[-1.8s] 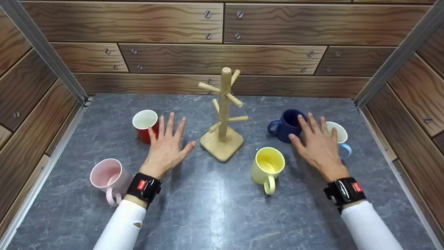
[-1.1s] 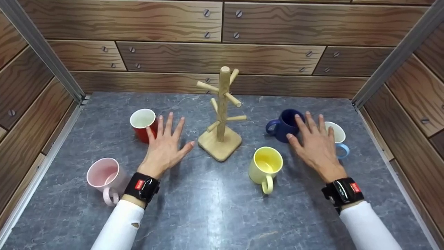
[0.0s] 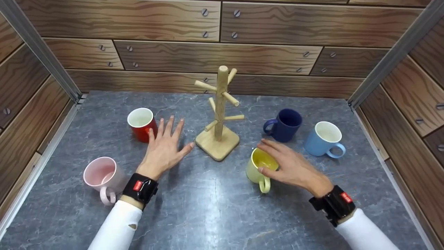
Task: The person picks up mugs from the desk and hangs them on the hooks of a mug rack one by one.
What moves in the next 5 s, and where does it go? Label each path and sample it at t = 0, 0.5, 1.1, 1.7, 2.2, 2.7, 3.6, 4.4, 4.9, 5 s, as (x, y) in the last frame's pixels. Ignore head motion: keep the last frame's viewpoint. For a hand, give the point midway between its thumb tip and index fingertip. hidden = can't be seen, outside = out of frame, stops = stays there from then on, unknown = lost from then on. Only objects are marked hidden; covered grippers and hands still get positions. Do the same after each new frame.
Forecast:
yellow mug: (262, 167) (261, 168) (252, 163) (246, 164) (241, 164) (236, 166) (223, 154) (219, 144) stops
left hand: (196, 135) (194, 134) (208, 142) (226, 166) (236, 169) (235, 170) (221, 151) (218, 147) stops
right hand: (263, 159) (258, 163) (257, 153) (254, 153) (250, 152) (246, 152) (237, 148) (233, 138) stops

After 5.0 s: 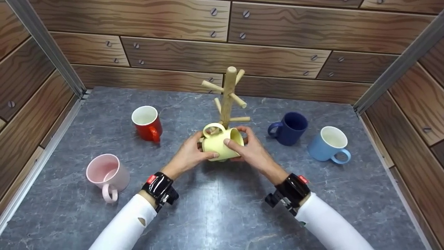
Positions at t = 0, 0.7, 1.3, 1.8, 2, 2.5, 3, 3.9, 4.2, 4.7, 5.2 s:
left hand: (222, 146) (218, 141) (212, 133) (205, 131) (204, 131) (203, 136) (201, 138) (219, 136) stops
right hand: (236, 138) (237, 140) (243, 142) (247, 147) (250, 147) (269, 145) (288, 142) (266, 107) (254, 82) (239, 74) (238, 77)

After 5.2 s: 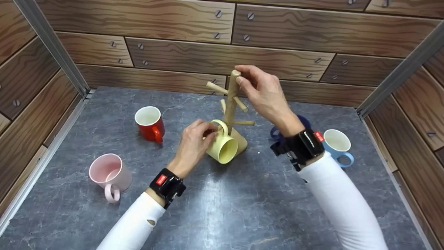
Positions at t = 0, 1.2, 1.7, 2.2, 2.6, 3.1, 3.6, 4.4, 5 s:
yellow mug: (223, 146) (230, 154) (243, 156) (249, 154) (246, 154) stops
wooden mug rack: (230, 117) (227, 121) (229, 125) (231, 128) stops
left hand: (223, 135) (236, 147) (245, 152) (253, 156) (252, 159) (234, 157) (225, 150) (218, 140) (215, 138)
right hand: (242, 79) (237, 84) (237, 89) (238, 92) (242, 91) (289, 98) (313, 125) (334, 142) (333, 140)

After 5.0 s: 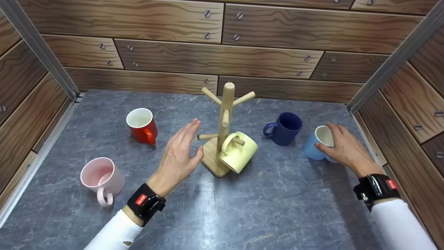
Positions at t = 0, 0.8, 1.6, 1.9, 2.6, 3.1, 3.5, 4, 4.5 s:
light blue mug: (318, 143) (318, 144) (315, 145) (317, 145) (314, 148) (297, 144) (279, 143) (264, 143) (256, 146)
right hand: (324, 136) (323, 135) (323, 137) (326, 137) (325, 135) (314, 129) (294, 127) (279, 126) (270, 129)

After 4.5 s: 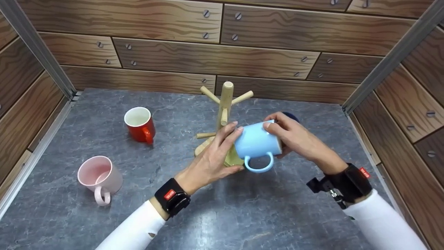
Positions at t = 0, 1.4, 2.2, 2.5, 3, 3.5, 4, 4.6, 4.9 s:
light blue mug: (257, 141) (241, 140) (234, 134) (233, 134) (233, 135) (232, 135) (228, 137) stops
left hand: (248, 152) (234, 149) (226, 139) (226, 138) (225, 140) (221, 136) (217, 133) (211, 134) (206, 132)
right hand: (268, 128) (259, 134) (250, 124) (249, 123) (249, 124) (249, 126) (247, 129) (250, 125) (262, 116)

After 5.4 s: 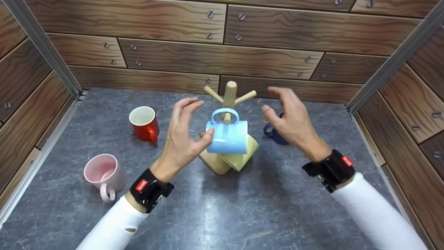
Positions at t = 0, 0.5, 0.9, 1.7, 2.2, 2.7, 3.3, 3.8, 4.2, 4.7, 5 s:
yellow mug: (240, 157) (240, 157) (240, 157) (232, 164) (222, 163) (215, 156) stops
wooden mug rack: (227, 119) (227, 119) (230, 102) (240, 125) (239, 133) (234, 134) stops
light blue mug: (227, 136) (227, 136) (227, 136) (223, 133) (218, 126) (217, 118) stops
left hand: (215, 120) (240, 126) (239, 125) (229, 114) (228, 104) (229, 97) (220, 97) (197, 115) (193, 133) (190, 138) (192, 140)
right hand: (271, 102) (243, 90) (238, 92) (252, 97) (255, 102) (252, 101) (277, 98) (292, 118) (288, 124) (281, 125) (283, 127)

